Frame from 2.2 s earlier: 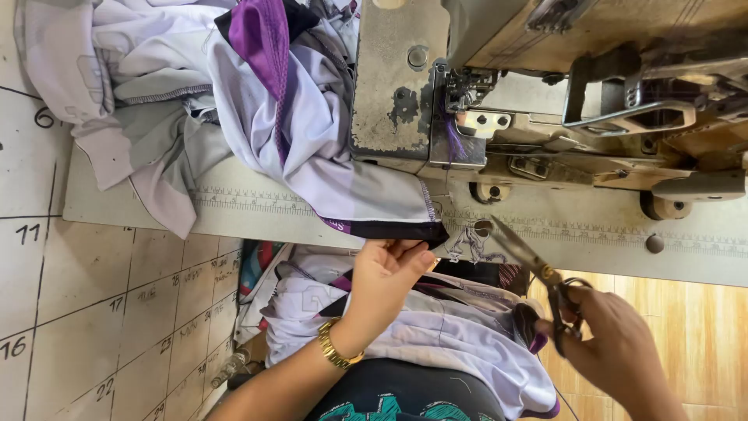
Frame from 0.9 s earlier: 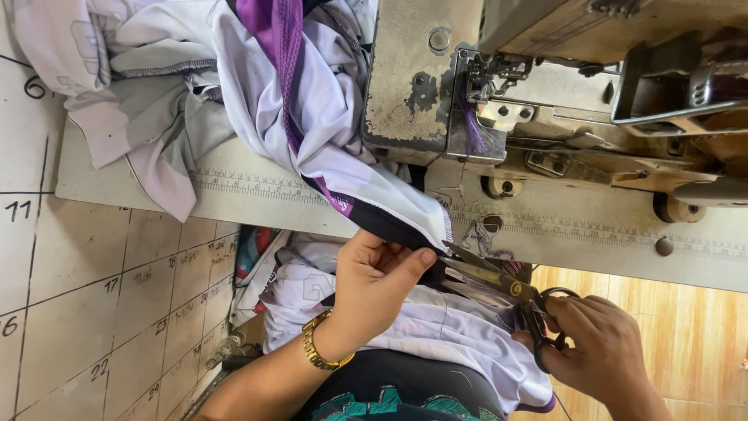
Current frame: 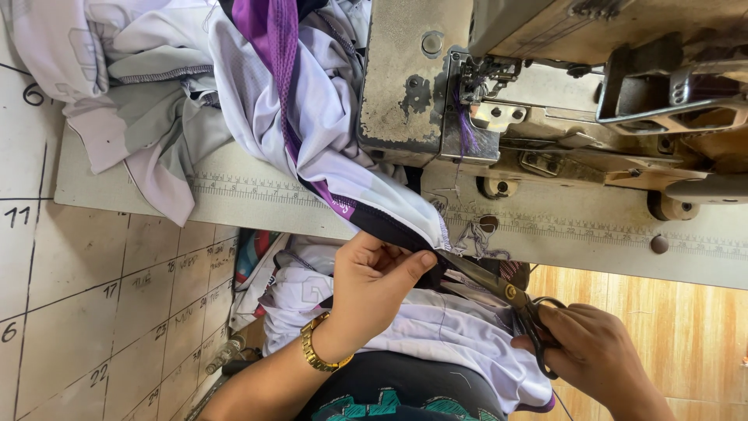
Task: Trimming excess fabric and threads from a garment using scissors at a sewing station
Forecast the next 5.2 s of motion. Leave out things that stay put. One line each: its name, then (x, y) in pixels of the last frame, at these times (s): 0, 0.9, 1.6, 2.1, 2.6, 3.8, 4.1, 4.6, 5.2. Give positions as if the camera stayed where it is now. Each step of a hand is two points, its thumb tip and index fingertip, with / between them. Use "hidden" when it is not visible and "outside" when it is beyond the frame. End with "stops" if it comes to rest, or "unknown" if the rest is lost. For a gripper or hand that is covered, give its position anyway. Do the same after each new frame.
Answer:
black-handled tailor's scissors: (510, 291) (510, 286) (507, 287) (509, 287) (507, 287) (510, 279) (510, 275) (518, 287) (516, 279)
white jersey with purple and black trim: (309, 126) (313, 123) (313, 122) (312, 122) (316, 120) (328, 117) stops
left hand: (432, 258)/(419, 250) (447, 269)/(425, 259) (441, 266)/(423, 260) (436, 263)/(421, 240) (434, 257)/(420, 243) (463, 266)/(446, 249) (464, 268)/(442, 249) (444, 245)/(429, 240) (459, 256)/(446, 254)
right hand: (525, 338)/(547, 331) (514, 336)/(543, 325) (503, 342)/(544, 323) (510, 336)/(546, 327) (501, 337)/(539, 321) (497, 338)/(544, 320) (502, 325)/(537, 318) (508, 334)/(550, 330) (505, 327)/(555, 326)

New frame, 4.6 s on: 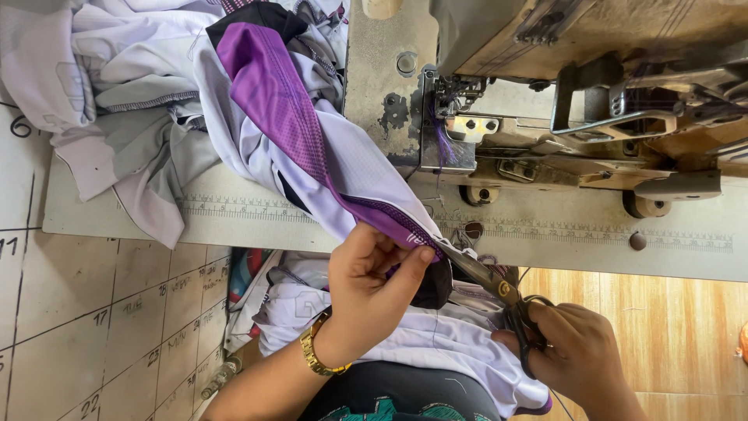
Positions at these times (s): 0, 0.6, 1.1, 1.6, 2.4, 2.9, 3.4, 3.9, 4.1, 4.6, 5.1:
black-handled tailor's scissors: (504, 289) (501, 282) (507, 286) (504, 281) (501, 281) (498, 279) (464, 297) (429, 312) (435, 310) (469, 293) (483, 303)
white jersey with purple and black trim: (306, 140) (306, 140) (309, 138) (311, 139) (311, 141) (310, 143) (299, 150) (320, 165) (321, 161) (302, 139) (299, 147)
left hand: (426, 252)/(412, 248) (441, 262)/(428, 261) (427, 245)/(411, 246) (442, 258)/(425, 262) (451, 267)/(432, 260) (448, 270)/(429, 246) (346, 206)/(322, 229) (295, 71)/(267, 53) (282, 43)/(262, 53) (204, 7)/(208, 36) (396, 257)/(376, 243)
right hand: (496, 336)/(536, 330) (494, 329)/(540, 325) (500, 336)/(541, 329) (489, 337)/(533, 319) (486, 341)/(537, 328) (484, 342)/(536, 329) (473, 343)/(505, 328) (455, 347)/(474, 336) (461, 347)/(482, 336) (473, 344)/(505, 327) (481, 348)/(519, 341)

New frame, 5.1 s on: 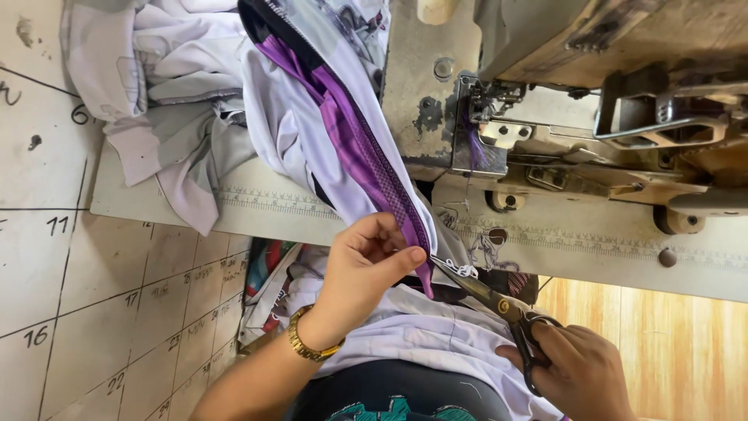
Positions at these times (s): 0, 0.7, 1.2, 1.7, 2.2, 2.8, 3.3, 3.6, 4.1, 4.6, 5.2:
black-handled tailor's scissors: (504, 306) (525, 309) (522, 300) (521, 294) (520, 290) (520, 296) (520, 296) (517, 295) stops
white jersey with purple and black trim: (337, 140) (356, 141) (353, 138) (353, 136) (350, 133) (351, 131) (353, 133) (352, 133) stops
left hand: (422, 253)/(403, 238) (462, 269)/(448, 267) (466, 271)/(445, 273) (476, 276)/(450, 273) (481, 277)/(450, 258) (452, 246)/(435, 210) (465, 253)/(438, 263) (469, 256)/(439, 259) (473, 264)/(449, 265) (444, 247)/(431, 215) (459, 259)/(448, 246)
right hand: (501, 352)/(540, 347) (509, 351)/(558, 350) (497, 348)/(550, 341) (499, 343)/(553, 342) (497, 341)/(554, 339) (505, 342)/(545, 333) (496, 343)/(555, 348) (495, 343)/(544, 342) (490, 347)/(540, 343) (496, 347)/(538, 337) (490, 345)/(545, 347)

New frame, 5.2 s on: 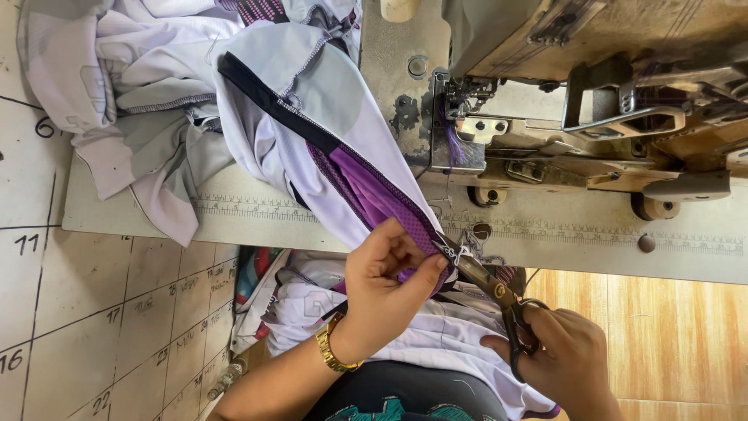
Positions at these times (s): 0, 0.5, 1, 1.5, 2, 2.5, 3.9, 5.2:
black-handled tailor's scissors: (499, 290) (502, 291) (513, 251) (478, 258) (436, 267) (438, 266) (483, 237) (528, 266)
white jersey with purple and black trim: (325, 143) (326, 145) (326, 168) (322, 168) (300, 168) (298, 169) (310, 170) (296, 159)
left hand: (442, 259)/(430, 246) (445, 264)/(421, 218) (449, 311)/(433, 280) (312, 204)/(316, 182) (341, 243)/(330, 237) (349, 245)/(335, 246) (397, 266)/(330, 205) (177, 1)/(190, 2)
right hand: (480, 341)/(533, 340) (482, 343)/(526, 331) (461, 302)/(481, 293) (464, 301)/(472, 287) (426, 321)/(467, 299) (429, 313)/(471, 305) (440, 297)/(460, 282) (481, 304)/(496, 303)

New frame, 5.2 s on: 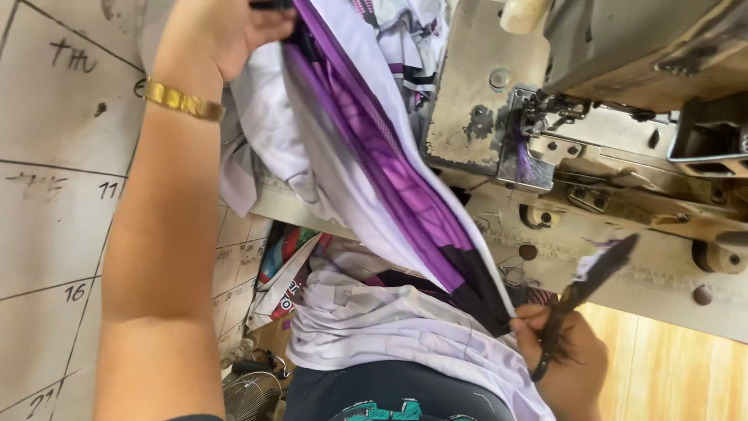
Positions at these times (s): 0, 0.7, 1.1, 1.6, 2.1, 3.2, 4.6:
black-handled tailor's scissors: (573, 295) (537, 294) (512, 299) (486, 289) (475, 278) (477, 285) (489, 302)
left hand: outside (433, 224)/(428, 230) (432, 223)/(427, 219) (429, 229)/(423, 201) (436, 238)/(426, 206) (437, 238)/(422, 200) (442, 238)/(423, 192)
right hand: (516, 323)/(532, 326) (502, 338)/(520, 332) (490, 354)/(506, 332) (476, 355)/(497, 341) (464, 338)/(500, 344) (466, 347)/(501, 348) (480, 353)/(500, 344)

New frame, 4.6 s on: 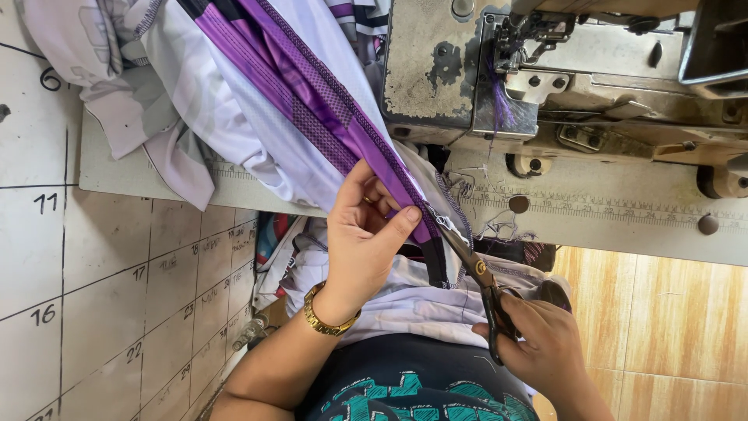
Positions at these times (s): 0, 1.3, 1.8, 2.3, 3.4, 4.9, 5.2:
black-handled tailor's scissors: (480, 268) (501, 275) (495, 291) (495, 289) (492, 276) (477, 263) (478, 261)
left hand: (417, 211)/(390, 161) (437, 233)/(424, 217) (443, 242)/(430, 240) (447, 245)/(434, 245) (452, 246)/(438, 215) (417, 202)/(411, 182) (417, 201)/(407, 172)
right hand: (476, 322)/(496, 310) (487, 327)/(508, 309) (489, 340)/(521, 339) (486, 340)/(522, 343) (488, 324)/(516, 325) (476, 314)/(502, 316) (476, 313)/(501, 316)

